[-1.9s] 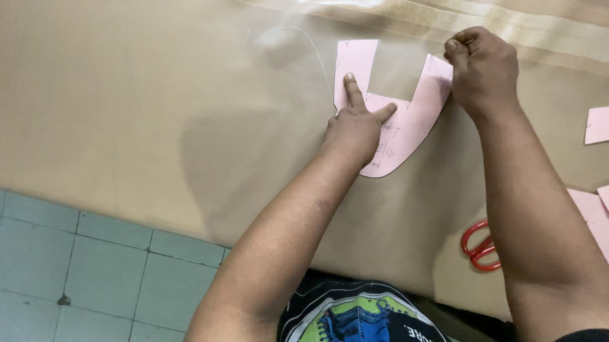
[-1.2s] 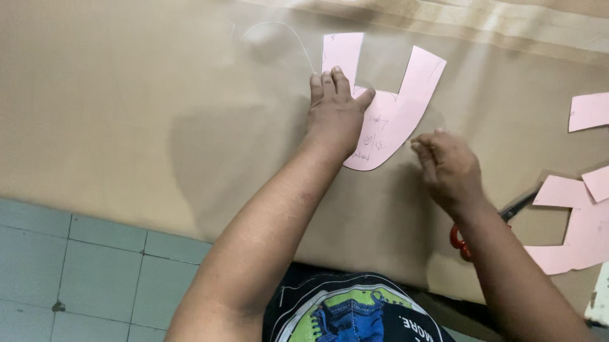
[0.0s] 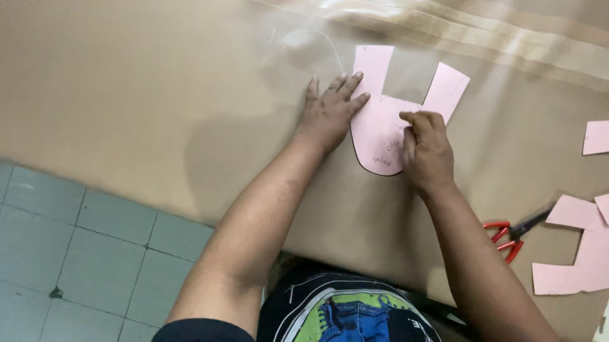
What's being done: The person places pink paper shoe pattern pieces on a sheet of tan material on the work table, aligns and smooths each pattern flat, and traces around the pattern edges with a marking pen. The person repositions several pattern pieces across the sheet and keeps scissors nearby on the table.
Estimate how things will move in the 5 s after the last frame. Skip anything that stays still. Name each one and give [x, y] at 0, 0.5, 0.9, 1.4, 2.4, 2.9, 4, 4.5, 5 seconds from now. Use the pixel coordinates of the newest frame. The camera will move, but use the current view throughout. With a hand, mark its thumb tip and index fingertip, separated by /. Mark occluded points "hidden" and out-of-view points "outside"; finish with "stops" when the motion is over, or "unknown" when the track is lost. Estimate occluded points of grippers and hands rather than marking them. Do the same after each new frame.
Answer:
pink paper shoe pattern: [396, 116] [398, 151] [393, 141] [391, 146] [468, 145] [563, 177] [483, 149] stops
left hand: [347, 108]/[366, 93] [292, 198]/[279, 170] [273, 189]/[272, 175] [155, 113]/[129, 89] [297, 175]/[301, 140] [305, 166]/[304, 139] [407, 187]/[411, 176] stops
right hand: [407, 131]/[404, 121] [394, 188]/[404, 159] [396, 177]/[425, 146] [386, 182]/[436, 163] [536, 146]/[541, 142] [571, 220]/[594, 208] [511, 189]/[522, 171] [513, 191]/[522, 169] [506, 195]/[524, 169]

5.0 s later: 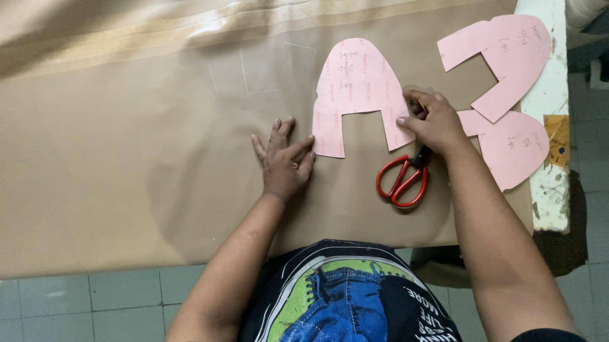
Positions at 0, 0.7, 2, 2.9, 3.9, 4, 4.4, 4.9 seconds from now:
left hand: [313, 156]/[313, 142] [314, 159]/[314, 146] [313, 159]/[311, 144] [313, 159]/[313, 145] [353, 140]/[352, 113] [357, 149]/[355, 125] [366, 159]/[363, 142] [369, 120]/[366, 106]
right hand: [402, 122]/[407, 94] [400, 124]/[406, 93] [400, 124]/[406, 96] [398, 124]/[405, 95] [358, 93]/[357, 91] [331, 111]/[330, 108] [311, 145]/[312, 146] [318, 71]/[321, 74]

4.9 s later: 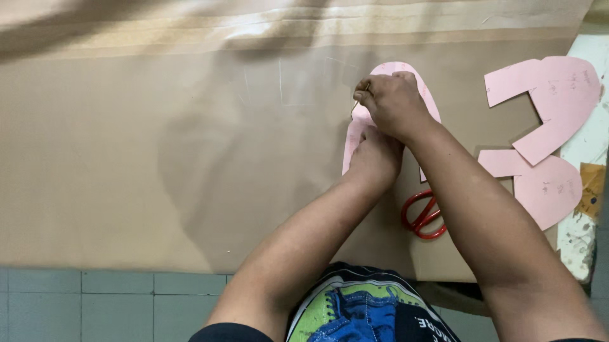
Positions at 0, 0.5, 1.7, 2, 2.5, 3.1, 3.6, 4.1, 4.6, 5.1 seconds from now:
thin marking pen: [362, 96] [408, 56] [458, 182] [440, 188] [437, 172] [397, 144] [394, 188] [382, 191] [358, 182] [403, 186]
left hand: [398, 144]/[396, 129] [400, 150]/[420, 128] [420, 169]/[424, 130] [420, 169]/[423, 132] [395, 150]/[415, 129] [363, 140]/[382, 113] [353, 149]/[381, 117] [357, 147]/[383, 116] [354, 157]/[382, 119] [357, 159]/[370, 119]
right hand: [357, 92]/[359, 94] [408, 53]/[410, 52] [449, 181]/[451, 178] [435, 189]/[435, 186] [431, 171]/[433, 171] [392, 145]/[394, 142] [392, 189]/[390, 185] [377, 191]/[378, 188] [356, 185]/[355, 178] [403, 196]/[400, 185]

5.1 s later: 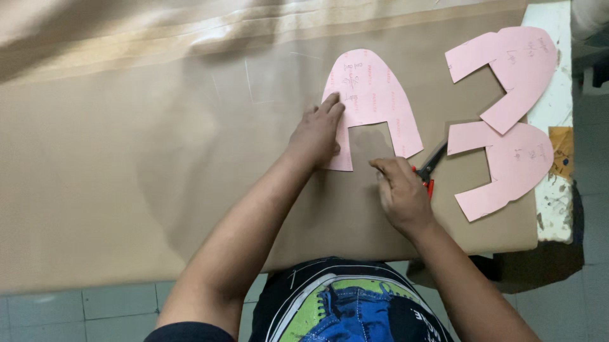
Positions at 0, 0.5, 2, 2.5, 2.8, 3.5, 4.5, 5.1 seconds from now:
pink paper shoe pattern: [366, 106] [367, 107] [179, 194] [184, 200] [184, 200] [182, 196] [146, 208] [50, 248]
thin marking pen: [378, 168] hidden [383, 131] [382, 59] [378, 59] [320, 172] [290, 160] [189, 74]
left hand: [334, 148]/[340, 108] [346, 157]/[311, 116] [137, 227]/[143, 218] [126, 230]/[141, 229] [125, 232]/[138, 231] [135, 228]/[137, 223] [118, 250]/[118, 236] [36, 305]/[39, 290]
right hand: [379, 178]/[375, 167] [392, 203]/[394, 182] [367, 126]/[367, 125] [367, 53]/[372, 51] [365, 52]/[371, 54] [307, 170]/[312, 167] [275, 156]/[282, 153] [173, 69]/[174, 64]

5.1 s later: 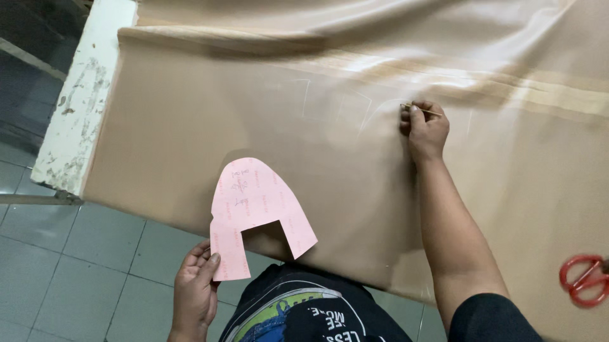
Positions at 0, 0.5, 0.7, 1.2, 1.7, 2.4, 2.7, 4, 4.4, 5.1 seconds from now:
pink paper shoe pattern: [255, 211] [253, 181] [236, 166] [186, 129] [181, 130] [164, 174] [162, 184] [170, 201] [169, 202] [178, 173]
thin marking pen: [423, 110] [424, 119] [424, 141] [330, 209] [333, 202] [291, 133] [267, 81] [178, 148] [179, 149] hidden
left hand: [214, 255]/[213, 241] [212, 221]/[210, 209] [196, 205]/[195, 192] [135, 157]/[134, 145] [127, 156]/[128, 146] [99, 165]/[109, 160] [102, 166]/[111, 164] [108, 171]/[113, 171] [106, 171]/[112, 172] [115, 166]/[122, 162]
right hand: [413, 102]/[413, 98] [415, 115]/[415, 113] [411, 137]/[411, 133] [318, 198]/[321, 197] [324, 191]/[328, 192] [280, 128]/[283, 125] [255, 74]/[258, 73] [170, 151]/[168, 147] [172, 153]/[170, 149] [281, 244]/[278, 230]

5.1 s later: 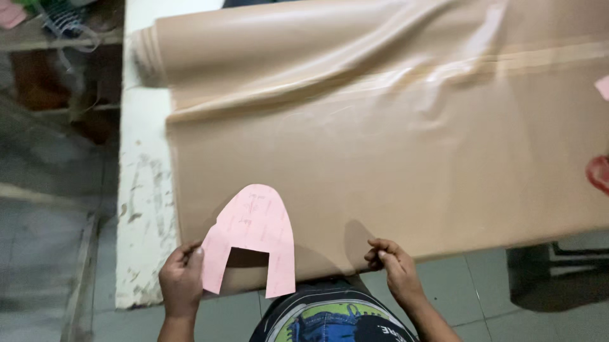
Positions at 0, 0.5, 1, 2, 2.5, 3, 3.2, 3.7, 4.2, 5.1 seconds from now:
pink paper shoe pattern: [251, 234] [327, 168] [401, 119] [414, 128] stops
pink paper shoe pattern: [603, 86] [603, 86] [603, 86] [603, 86] [603, 86] [603, 86] [603, 86] outside outside [565, 94]
red-handled scissors: [599, 174] [599, 174] [599, 174] [599, 174] [599, 174] [599, 174] [599, 174] [600, 174] [559, 172] [559, 172]
left hand: [199, 249]/[200, 244] [316, 209]/[313, 196] [405, 156]/[393, 139] [534, 190]/[527, 164] [537, 192]/[521, 170] [534, 198]/[517, 178] [580, 190]/[560, 167] [608, 198]/[596, 168] [573, 192]/[556, 171] [572, 191]/[556, 171]
right hand: [383, 254]/[371, 244] [439, 286]/[429, 273] [533, 331]/[521, 315] outside outside outside outside outside outside outside

